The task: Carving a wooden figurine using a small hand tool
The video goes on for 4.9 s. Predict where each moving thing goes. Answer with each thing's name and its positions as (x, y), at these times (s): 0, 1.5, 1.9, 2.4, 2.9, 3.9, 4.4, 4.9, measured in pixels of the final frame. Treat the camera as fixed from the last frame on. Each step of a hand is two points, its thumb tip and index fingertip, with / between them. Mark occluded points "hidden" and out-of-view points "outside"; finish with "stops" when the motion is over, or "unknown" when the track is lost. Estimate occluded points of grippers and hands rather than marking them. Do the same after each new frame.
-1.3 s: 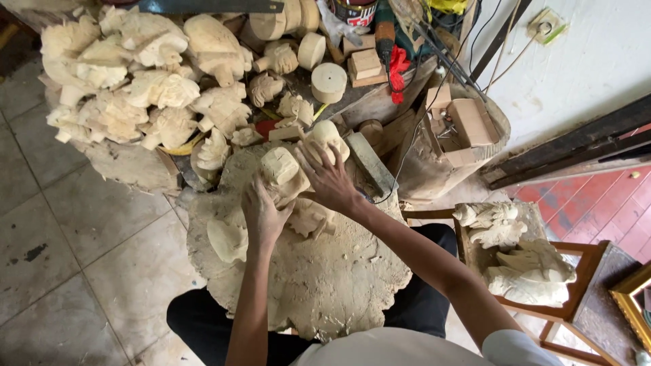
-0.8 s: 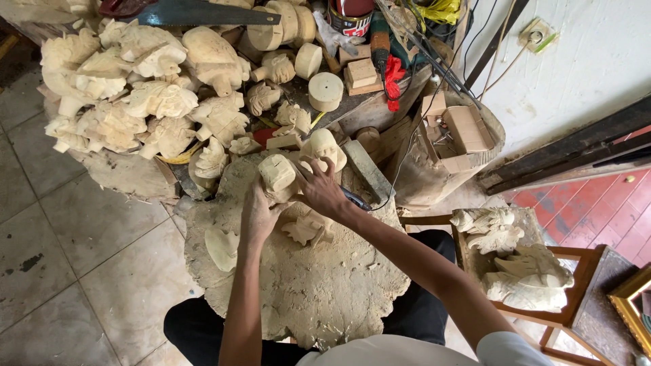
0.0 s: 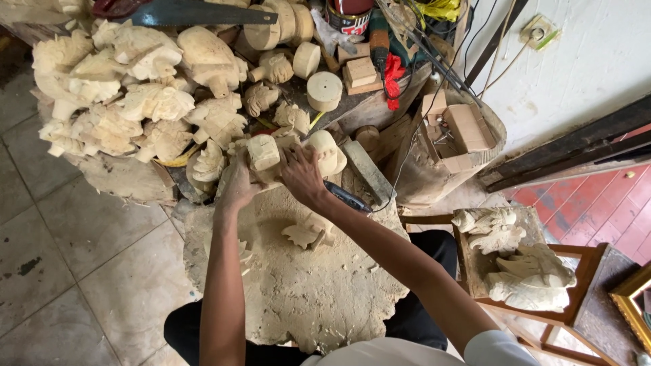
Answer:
small leaf-shaped wooden carving: (309, 231) (306, 207) (305, 207) (308, 204) (307, 204) (302, 205) stops
black corded rotary tool: (347, 197) (345, 204) (341, 212) (340, 208) (337, 212) (337, 207) (327, 207) (321, 209)
left hand: (270, 187)/(252, 150) (318, 220)/(295, 189) (318, 222)/(305, 194) (322, 211)/(306, 190) (324, 217)/(306, 190) (302, 226)/(286, 188) (315, 216)/(292, 181) (318, 219)/(287, 182)
right hand: (275, 180)/(278, 147) (353, 221)/(350, 197) (346, 229)/(346, 210) (345, 215)/(339, 206) (341, 221)/(333, 212) (340, 215)/(331, 199) (328, 216)/(323, 202) (326, 219)/(320, 203)

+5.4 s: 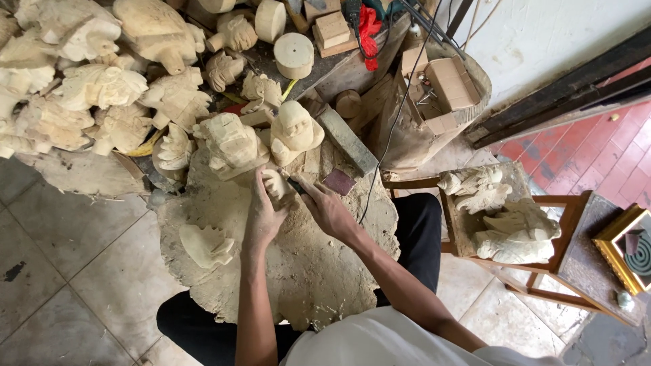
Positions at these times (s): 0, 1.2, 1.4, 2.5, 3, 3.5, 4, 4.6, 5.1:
small leaf-shaped wooden carving: (276, 187) (276, 189) (276, 188) (276, 175) (273, 172) (271, 171) (269, 172) (272, 177) (273, 178)
black corded rotary tool: (300, 189) (304, 196) (307, 195) (308, 191) (304, 190) (300, 190) (300, 186) (311, 179) (305, 176)
left hand: (297, 204)/(263, 165) (286, 208)/(259, 167) (280, 208)/(260, 166) (295, 183)/(271, 164) stops
right hand: (302, 200)/(294, 182) (306, 206)/(301, 190) (306, 203)/(297, 183) (308, 200)/(301, 182) (304, 201)/(299, 182) (303, 200)/(297, 183) (301, 197)/(295, 179) (313, 189)/(304, 175) (305, 185)/(297, 172)

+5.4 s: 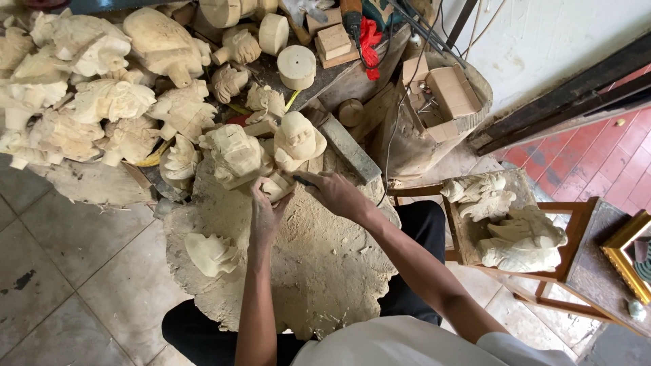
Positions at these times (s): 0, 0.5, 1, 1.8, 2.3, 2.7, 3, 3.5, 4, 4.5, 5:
black corded rotary tool: (307, 182) (311, 187) (321, 187) (316, 189) (317, 195) (314, 192) (306, 185) (305, 182) (310, 183) (324, 188) (319, 192)
left hand: (295, 194)/(267, 181) (296, 194)/(266, 180) (295, 196)/(266, 183) (295, 195)/(266, 181) (295, 195)/(266, 181) (295, 194)/(267, 180) (294, 193)/(268, 180) (293, 193)/(264, 179) (292, 194)/(263, 181) (291, 199)/(260, 178) (278, 186)/(265, 177)
right hand: (305, 188)/(296, 177) (308, 196)/(299, 182) (321, 197)/(312, 182) (313, 198)/(305, 183) (312, 203)/(307, 188) (311, 200)/(303, 186) (302, 195)/(291, 179) (303, 191)/(290, 179) (307, 192)/(298, 176) (321, 196)/(315, 179) (315, 200)/(309, 187)

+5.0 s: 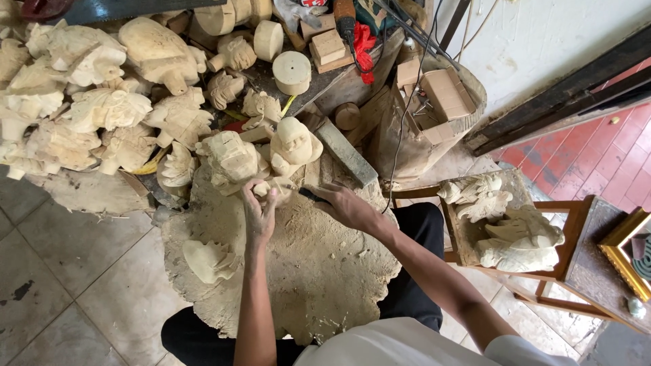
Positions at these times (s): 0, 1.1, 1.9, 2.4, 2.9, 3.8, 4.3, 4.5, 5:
black corded rotary tool: (315, 196) (314, 198) (311, 199) (321, 186) (304, 191) (303, 193) (312, 192) stops
left hand: (275, 191)/(262, 182) (262, 184)/(261, 172) (267, 186)/(267, 175) (296, 199)/(282, 185) (298, 201)/(273, 178) (294, 199)/(276, 176) (293, 198)/(277, 177) (290, 199)/(275, 177) (299, 202)/(276, 178)
right hand: (311, 204)/(305, 192) (314, 208)/(312, 203) (310, 209)/(299, 199) (318, 192)/(311, 179) (306, 201)/(299, 189) (308, 203)/(304, 199) (313, 201)/(309, 189) (310, 205)/(307, 194) (313, 204)/(309, 198)

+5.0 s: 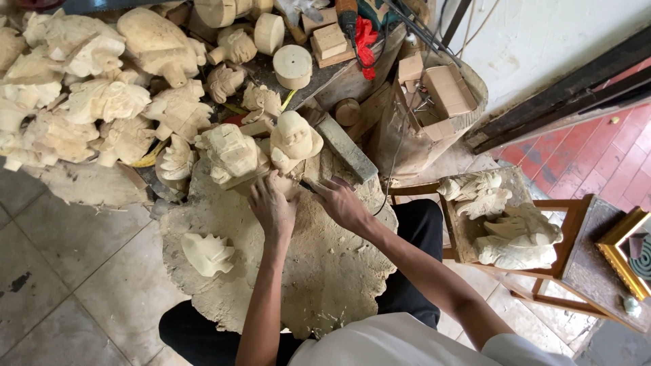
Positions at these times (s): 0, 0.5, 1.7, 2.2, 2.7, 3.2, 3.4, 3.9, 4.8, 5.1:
small leaf-shaped wooden carving: (284, 188) (281, 186) (278, 193) (278, 193) (280, 193) (279, 192) (274, 193) (274, 189) (265, 191) (264, 191)
black corded rotary tool: (311, 188) (312, 187) (301, 188) (303, 189) (303, 192) (300, 201) (301, 201) (302, 198) (298, 205) (299, 195)
left hand: (299, 198)/(276, 173) (296, 198)/(277, 172) (296, 203)/(267, 180) (295, 203)/(269, 182) (297, 205)/(267, 184) (292, 209)/(269, 184) (292, 206)/(262, 188) (291, 203)/(260, 184) (280, 206)/(260, 180) (281, 204)/(250, 183)
right hand: (314, 200)/(310, 193) (316, 198)/(311, 192) (302, 199)/(300, 193) (305, 200)/(302, 191) (304, 202)/(300, 197) (302, 210)/(299, 207) (303, 211)/(302, 209) (303, 209)/(299, 204) (302, 213)/(297, 206) (299, 205)/(291, 193)

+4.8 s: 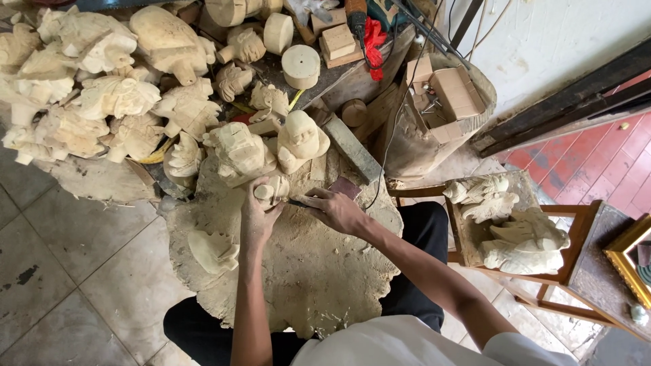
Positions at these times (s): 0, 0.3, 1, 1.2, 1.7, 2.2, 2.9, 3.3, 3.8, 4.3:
black corded rotary tool: (304, 204) (305, 195) (303, 190) (302, 190) (303, 187) (304, 196) (308, 190) (307, 188) (309, 195) (308, 195)
left hand: (286, 205)/(266, 179) (287, 203)/(257, 181) (289, 198)/(268, 174) (288, 196)/(267, 170) (287, 200)/(267, 173) (288, 195)/(264, 171) (289, 196)/(264, 170) (288, 201)/(263, 175) (290, 192)/(266, 170) (293, 192)/(272, 169)
right hand: (308, 213)/(303, 206) (305, 204)/(297, 192) (305, 202)/(300, 194) (301, 199)/(297, 191) (306, 200)/(303, 193) (307, 204)/(300, 193) (309, 197)/(299, 189) (307, 196)/(304, 195) (312, 204)/(306, 197) (314, 204)/(310, 202)

